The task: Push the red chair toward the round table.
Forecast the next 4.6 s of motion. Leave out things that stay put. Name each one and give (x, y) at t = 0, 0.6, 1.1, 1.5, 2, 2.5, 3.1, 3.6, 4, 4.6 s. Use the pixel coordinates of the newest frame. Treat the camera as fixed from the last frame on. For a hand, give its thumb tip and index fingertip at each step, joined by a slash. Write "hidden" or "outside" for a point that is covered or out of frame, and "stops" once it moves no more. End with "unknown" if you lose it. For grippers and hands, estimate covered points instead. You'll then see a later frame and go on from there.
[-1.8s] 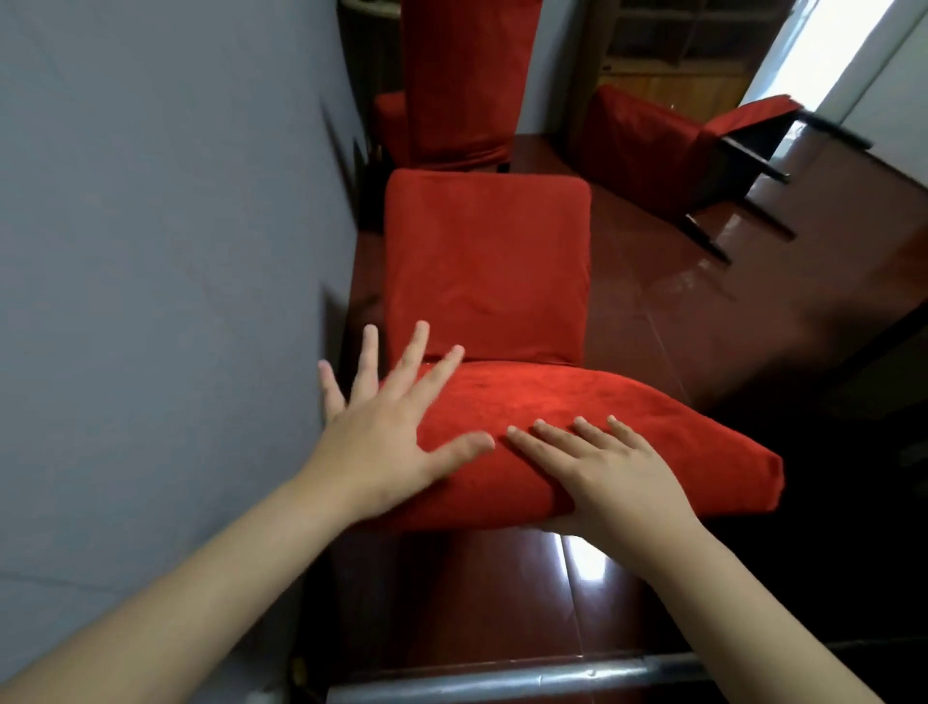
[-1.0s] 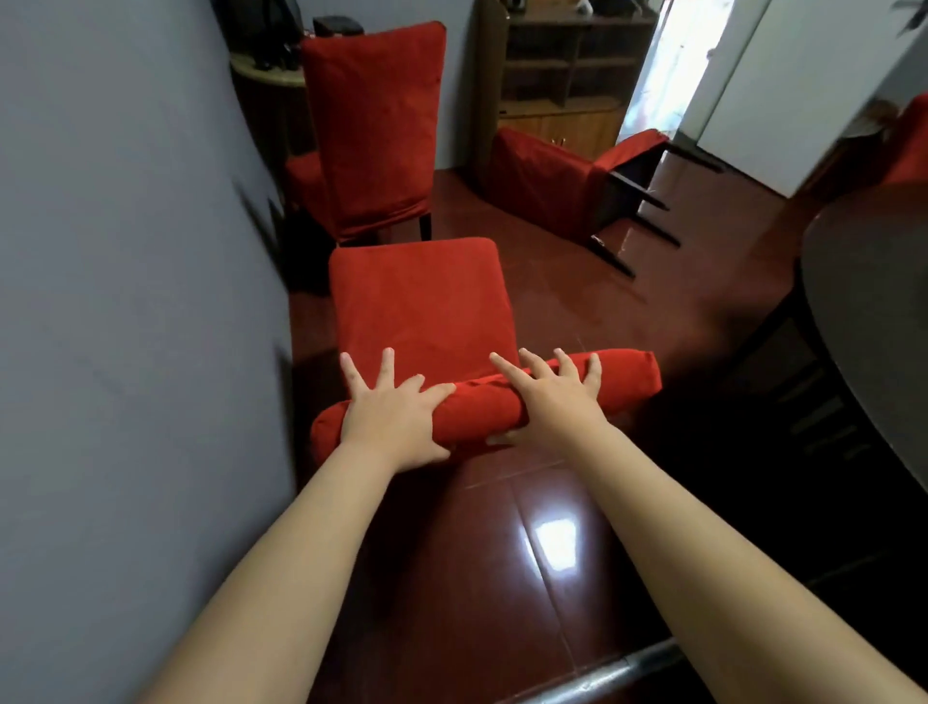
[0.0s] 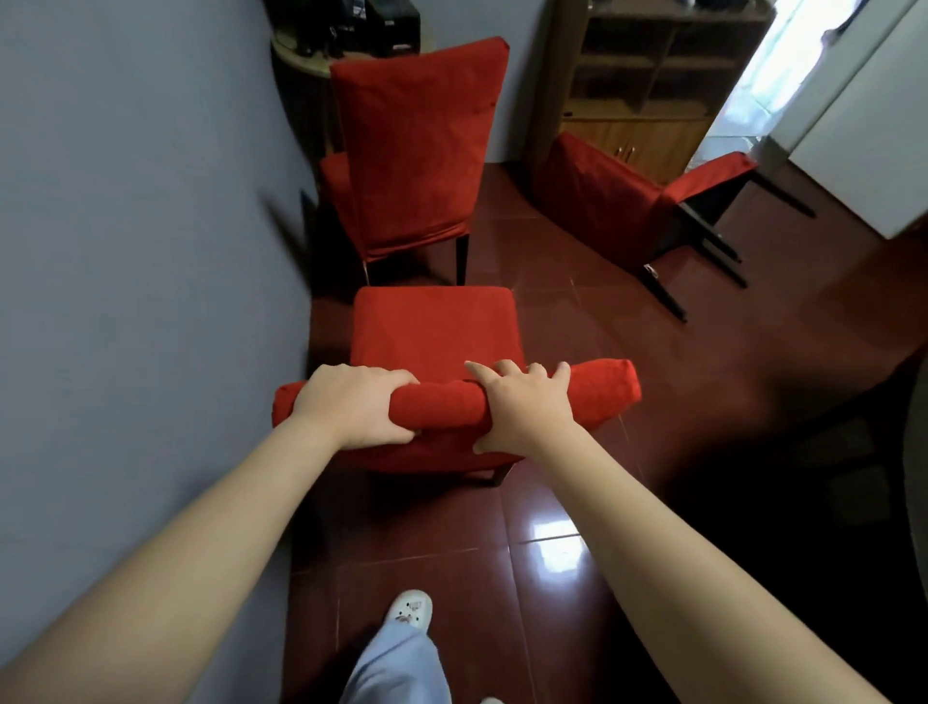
red fabric-covered chair: (442, 389) (433, 350) (438, 360) (480, 368) (790, 659) outside outside outside outside outside
left hand: (423, 427)/(424, 377) (419, 390)/(412, 351) (428, 384)/(416, 343) (502, 286)/(505, 242) (877, 505)/(898, 450) outside outside outside outside outside
right hand: (467, 450)/(465, 357) (466, 411)/(482, 351) (507, 379)/(507, 326) (598, 316)/(611, 252) outside outside outside outside outside outside

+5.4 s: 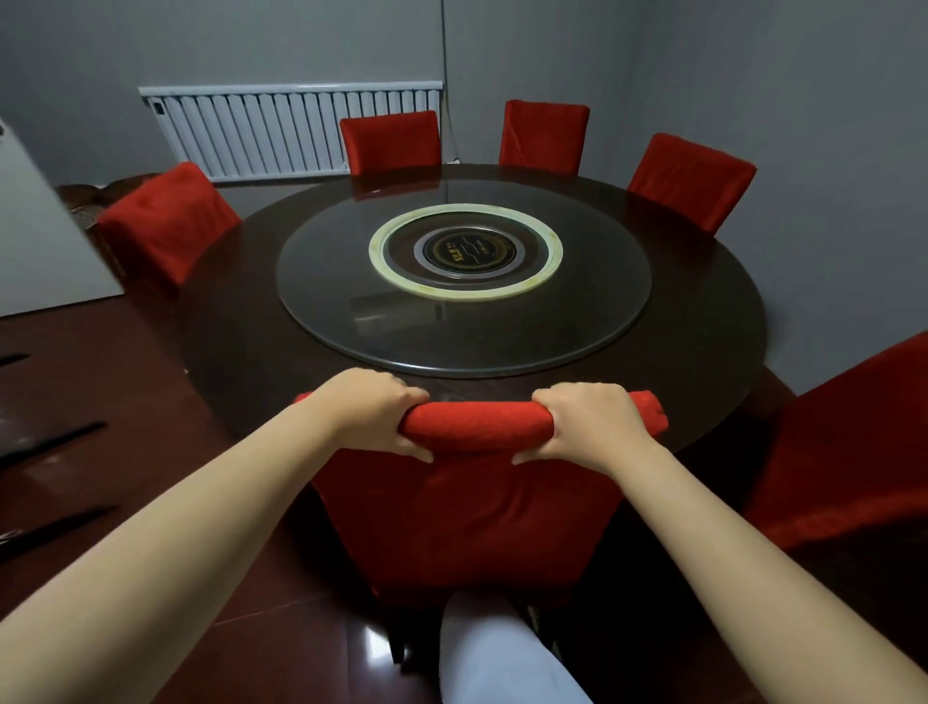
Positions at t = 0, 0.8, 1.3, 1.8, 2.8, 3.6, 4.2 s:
red fabric-covered chair: (471, 508) (471, 514) (493, 541) (453, 547) (402, 550) (402, 550) hidden
left hand: (433, 462)/(420, 411) (431, 497)/(450, 409) (444, 526)/(441, 441) (398, 517)/(390, 426) (251, 456)/(270, 425) unknown
right hand: (506, 460)/(540, 417) (507, 494)/(512, 431) (527, 525)/(539, 471) (503, 516)/(493, 468) (370, 419)/(358, 404) outside unknown

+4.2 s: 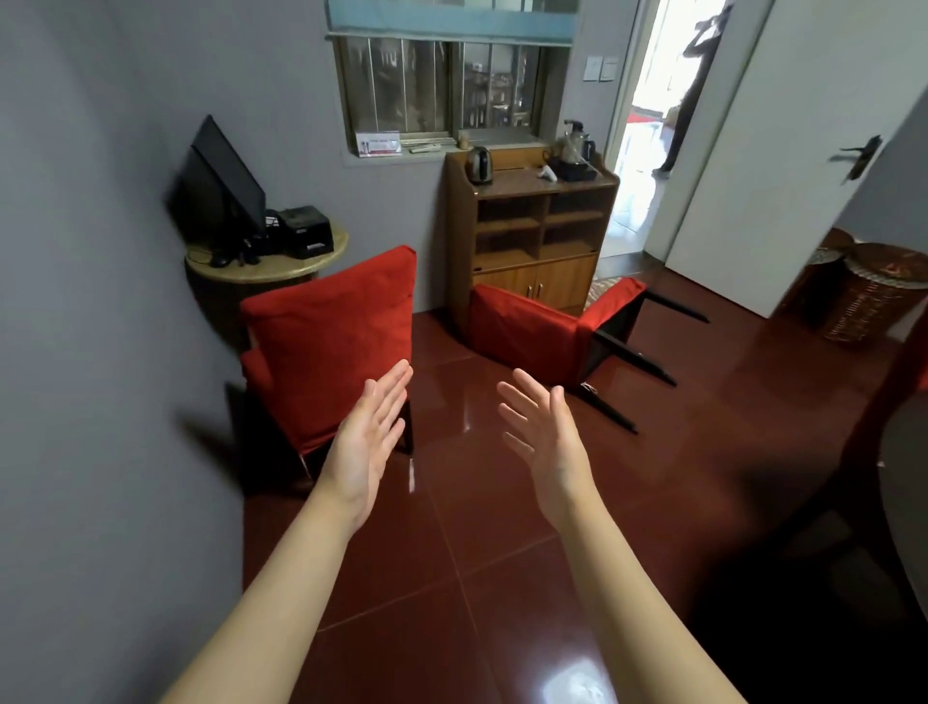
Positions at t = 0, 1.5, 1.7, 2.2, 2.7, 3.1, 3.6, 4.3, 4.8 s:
red fabric-covered chair: (326, 356) (326, 356) (326, 356) (340, 342) (339, 342) (341, 344) (342, 347) (339, 352) (348, 353)
left hand: (379, 377)/(414, 360) (303, 238)/(299, 229) (313, 247)/(308, 239) (315, 316)/(315, 282) (320, 305)/(318, 286) (322, 304)/(321, 284) (329, 315)/(325, 294) (303, 296)/(282, 323) (320, 335)/(318, 298)
right hand: (551, 384)/(510, 370) (363, 218)/(357, 216) (323, 248)/(317, 233) (363, 294)/(340, 266) (358, 293)/(348, 278) (360, 295)/(353, 281) (368, 304)/(361, 287) (359, 291)/(365, 292) (397, 294)/(379, 289)

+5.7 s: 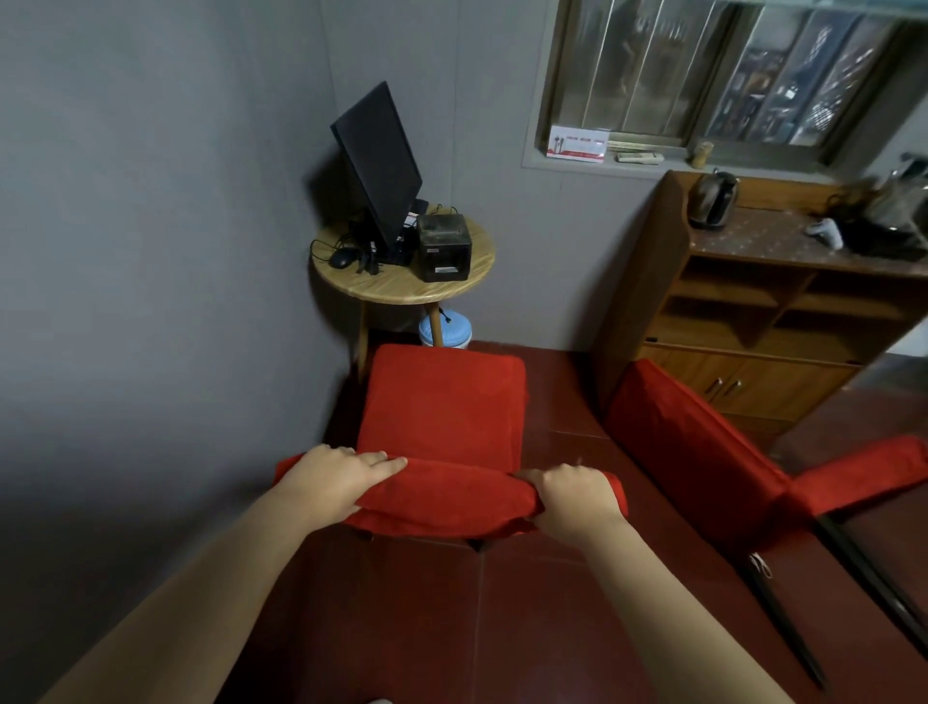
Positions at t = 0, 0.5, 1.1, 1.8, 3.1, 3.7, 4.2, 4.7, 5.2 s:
red fabric-covered chair: (447, 462) (488, 453) (503, 425) (519, 449) (492, 391) (504, 376) (529, 424) (548, 473) (582, 464)
left hand: (367, 495)/(408, 446) (406, 454)/(458, 423) (438, 405)/(487, 391) (438, 393)/(494, 395) (484, 339)/(517, 346) (510, 323)/(552, 333) (542, 366)/(588, 383) (552, 407)/(595, 436) (596, 408)/(632, 444)
right hand: (531, 504)/(510, 469) (566, 523)/(555, 480) (563, 508)/(567, 471) (533, 551)/(550, 509) (469, 452)/(497, 453) (511, 427)/(540, 436) (518, 485)/(550, 504) (505, 537)/(536, 560) (515, 500)/(542, 529)

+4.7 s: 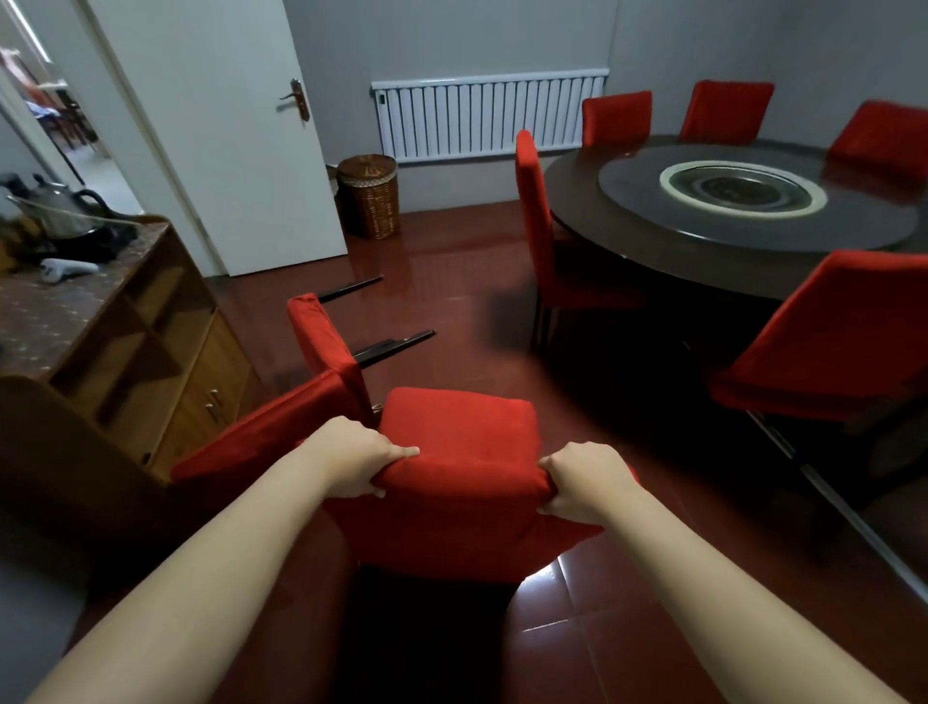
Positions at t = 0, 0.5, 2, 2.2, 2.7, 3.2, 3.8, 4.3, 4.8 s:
red fabric-covered chair: (457, 486) (424, 461) (439, 398) (430, 390) (395, 383) (397, 370) (444, 331) (505, 281) (552, 234)
left hand: (392, 484)/(428, 436) (382, 445)/(425, 410) (373, 370)/(400, 346) (370, 368)/(395, 345) (352, 379)/(382, 355) (372, 374)/(388, 347) (439, 286)/(460, 253) (503, 223)/(506, 196) (554, 186)/(548, 167)
right hand: (540, 505)/(546, 477) (503, 506)/(515, 481) (460, 411)/(470, 401) (456, 409)/(466, 398) (422, 428)/(458, 382) (442, 413)/(465, 390) (500, 311)/(528, 287) (558, 238)/(584, 218) (602, 196)/(622, 182)

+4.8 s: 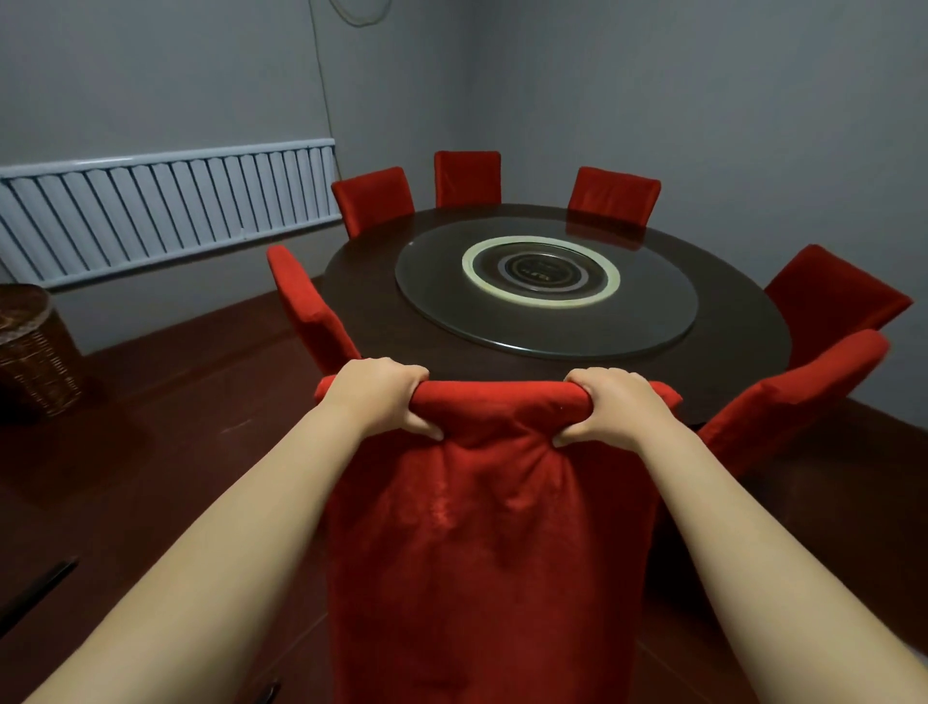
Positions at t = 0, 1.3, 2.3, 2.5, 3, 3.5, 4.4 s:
red fabric-covered chair: (490, 552) (550, 382) (532, 411) (531, 414) (538, 455) (542, 574) (521, 525)
left hand: (445, 438)/(411, 393) (515, 330)/(486, 314) (508, 355)/(486, 337) (506, 366)/(483, 345) (475, 432)/(479, 397) (452, 563)/(458, 513) (478, 534)/(474, 501)
right hand: (548, 440)/(562, 398) (582, 337)/(595, 322) (578, 365)/(591, 347) (578, 376)/(592, 357) (577, 429)/(596, 405) (576, 571)/(593, 528) (590, 544)/(611, 507)

